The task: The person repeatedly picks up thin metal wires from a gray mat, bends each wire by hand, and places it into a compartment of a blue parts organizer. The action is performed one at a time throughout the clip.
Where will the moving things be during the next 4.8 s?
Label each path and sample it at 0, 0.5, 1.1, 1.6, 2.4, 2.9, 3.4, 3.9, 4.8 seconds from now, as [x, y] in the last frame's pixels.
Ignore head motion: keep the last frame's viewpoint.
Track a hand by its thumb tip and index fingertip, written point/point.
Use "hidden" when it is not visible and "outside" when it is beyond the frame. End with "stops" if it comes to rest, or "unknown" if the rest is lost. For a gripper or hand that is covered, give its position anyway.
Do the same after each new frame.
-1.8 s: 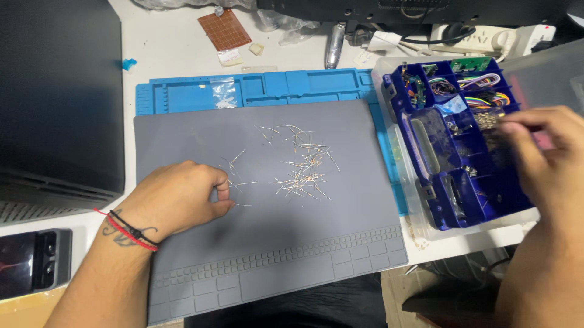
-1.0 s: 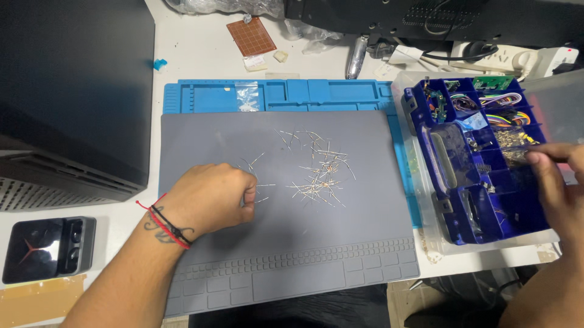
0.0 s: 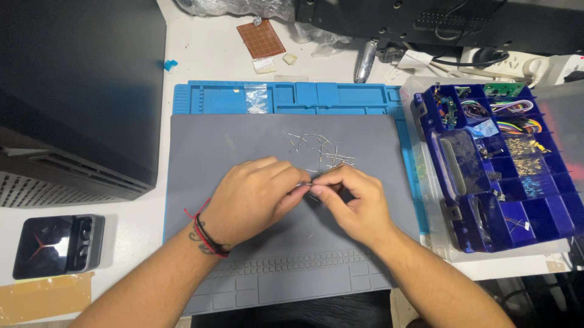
thin metal wire: [308, 184] [320, 183] [319, 187] [322, 190] [321, 192] [349, 171] [329, 173] hidden hidden
thin metal wire: hidden hidden hidden hidden hidden [273, 188] [293, 186] [314, 185] [319, 187]
left hand: [302, 187]/[299, 186] [307, 182]/[309, 182] [305, 187]/[312, 186] [308, 187]/[311, 188] [314, 192]/[319, 191] [268, 189]/[262, 185] [286, 182]/[274, 181] [307, 185]/[311, 182] [311, 188]/[317, 186]
right hand: [314, 186]/[314, 187] [315, 186]/[315, 181] [319, 188]/[319, 188] [320, 194]/[322, 189] [317, 195]/[322, 190] [345, 169]/[346, 169] [325, 177]/[327, 170] [312, 187]/[313, 181] [315, 191]/[321, 185]

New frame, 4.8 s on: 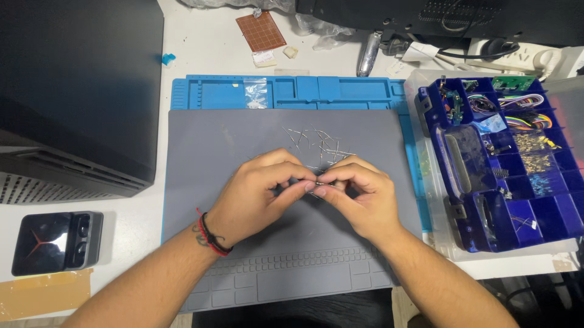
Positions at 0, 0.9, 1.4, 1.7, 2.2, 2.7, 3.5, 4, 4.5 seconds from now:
thin metal wire: [318, 184] [329, 180] [326, 168] [326, 168] [329, 168] [417, 164] [538, 158] hidden hidden
thin metal wire: [264, 158] [264, 158] [264, 158] [264, 157] [271, 154] [281, 140] [292, 159] [309, 174] [313, 182]
left hand: [310, 185]/[316, 183] [291, 178]/[286, 167] [234, 155]/[223, 158] [257, 166]/[249, 165] [265, 156]/[254, 160] [270, 153]/[276, 142] [286, 166]/[293, 157] [304, 178]/[310, 170] [307, 187]/[311, 178]
right hand: [315, 188]/[320, 181] [322, 182]/[327, 175] [330, 170]/[327, 165] [329, 170]/[326, 165] [328, 173]/[329, 164] [445, 172]/[442, 173] [554, 161]/[544, 153] [325, 192]/[333, 165] [322, 181]/[318, 179]

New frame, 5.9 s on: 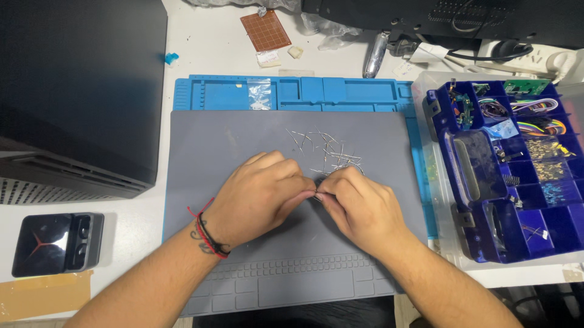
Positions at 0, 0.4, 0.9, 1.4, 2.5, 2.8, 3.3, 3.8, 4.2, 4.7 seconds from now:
thin metal wire: [317, 192] [315, 195] [319, 194] [321, 192] [339, 179] [336, 178] [328, 180] hidden hidden hidden
thin metal wire: hidden hidden hidden hidden [265, 174] [258, 174] [274, 169] [318, 183] stops
left hand: [312, 192]/[307, 194] [309, 194]/[306, 197] [311, 194]/[315, 192] [304, 194]/[315, 189] [270, 157]/[262, 160] [248, 181]/[245, 176] [271, 170]/[262, 171] [308, 188]/[311, 187] [309, 189]/[317, 185] [314, 189]/[323, 187]
right hand: [324, 193]/[324, 193] [325, 193]/[323, 198] [323, 194]/[324, 195] [327, 191]/[326, 194] [345, 178]/[350, 176] [342, 177]/[345, 173] [329, 182]/[328, 167] [323, 185]/[324, 178] [323, 187]/[323, 183] [324, 184]/[326, 184]

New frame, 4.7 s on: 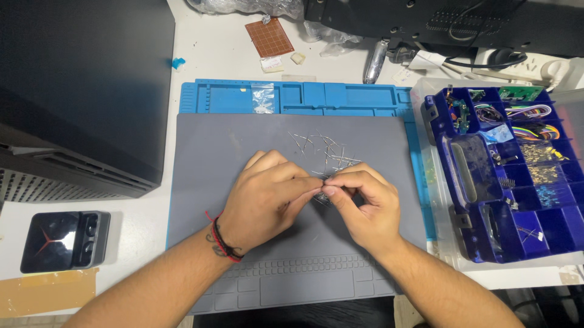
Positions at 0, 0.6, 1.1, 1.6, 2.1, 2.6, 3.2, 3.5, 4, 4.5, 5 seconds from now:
thin metal wire: [323, 186] [322, 185] [334, 177] [332, 176] [330, 175] hidden hidden hidden [558, 172] [540, 169] hidden
thin metal wire: hidden hidden hidden hidden [264, 165] [319, 177] [321, 187] [301, 207] stops
left hand: [315, 188]/[324, 187] [314, 188]/[322, 184] [302, 174]/[301, 164] [240, 163]/[250, 167] [253, 158]/[248, 165] [314, 184]/[319, 172] [321, 191]/[316, 175] [319, 189]/[316, 177] [312, 182]/[309, 177] [303, 166]/[293, 165] [247, 169]/[221, 164]
right hand: [325, 184]/[327, 184] [324, 187]/[326, 183] [342, 178]/[340, 175] [334, 178]/[336, 174] [333, 176]/[333, 171] [329, 179]/[327, 169] [324, 187]/[323, 184] [342, 182]/[340, 183] [571, 173]/[571, 176] [552, 170]/[545, 166] [549, 197]/[551, 182]

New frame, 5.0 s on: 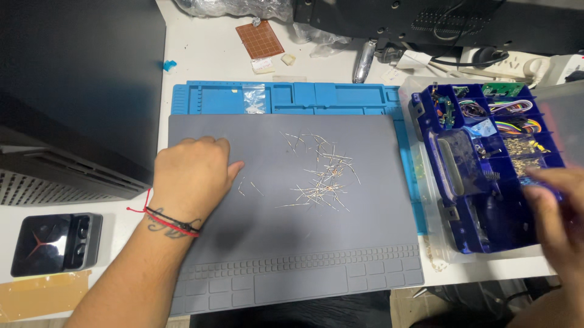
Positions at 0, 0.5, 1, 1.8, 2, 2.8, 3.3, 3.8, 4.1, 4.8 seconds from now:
thin metal wire: hidden hidden hidden [310, 183] [314, 184] [313, 185] [323, 188] [320, 185] [317, 185] [322, 179]
left hand: [240, 169]/[214, 165] [233, 172]/[225, 183] [227, 169]/[234, 176] [305, 191]/[304, 178] [307, 193]/[311, 184] [308, 187]/[309, 186] [309, 185]/[313, 186] [309, 187]/[316, 185] [310, 186]/[316, 182] [295, 178]/[297, 167]
right hand: [533, 188]/[534, 174] [305, 221]/[313, 211] [307, 194]/[304, 198] [310, 188]/[312, 185] [316, 184]/[318, 184] [316, 187]/[316, 185] [319, 187]/[318, 187] [315, 186]/[321, 182] [314, 190]/[319, 181] [323, 180]/[326, 177]

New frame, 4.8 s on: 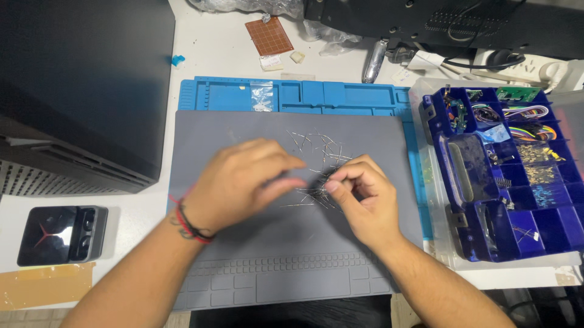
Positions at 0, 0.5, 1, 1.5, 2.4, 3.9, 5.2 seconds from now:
thin metal wire: [328, 180] [338, 171] [333, 174] [324, 174] [323, 179] [536, 168] hidden
thin metal wire: hidden [239, 194] [265, 191] [294, 188] [315, 179] [313, 171] [314, 183]
left hand: [301, 179]/[303, 167] [231, 176]/[216, 185] [230, 188]/[231, 198] [288, 180]/[281, 183] [312, 185]/[320, 174] [301, 168]/[307, 159] [310, 187]/[302, 174]
right hand: [329, 181]/[332, 179] [342, 169]/[339, 175] [338, 173]/[336, 178] [329, 178]/[327, 176] [321, 180]/[320, 173] [551, 164]/[559, 167] [318, 187]/[314, 187]

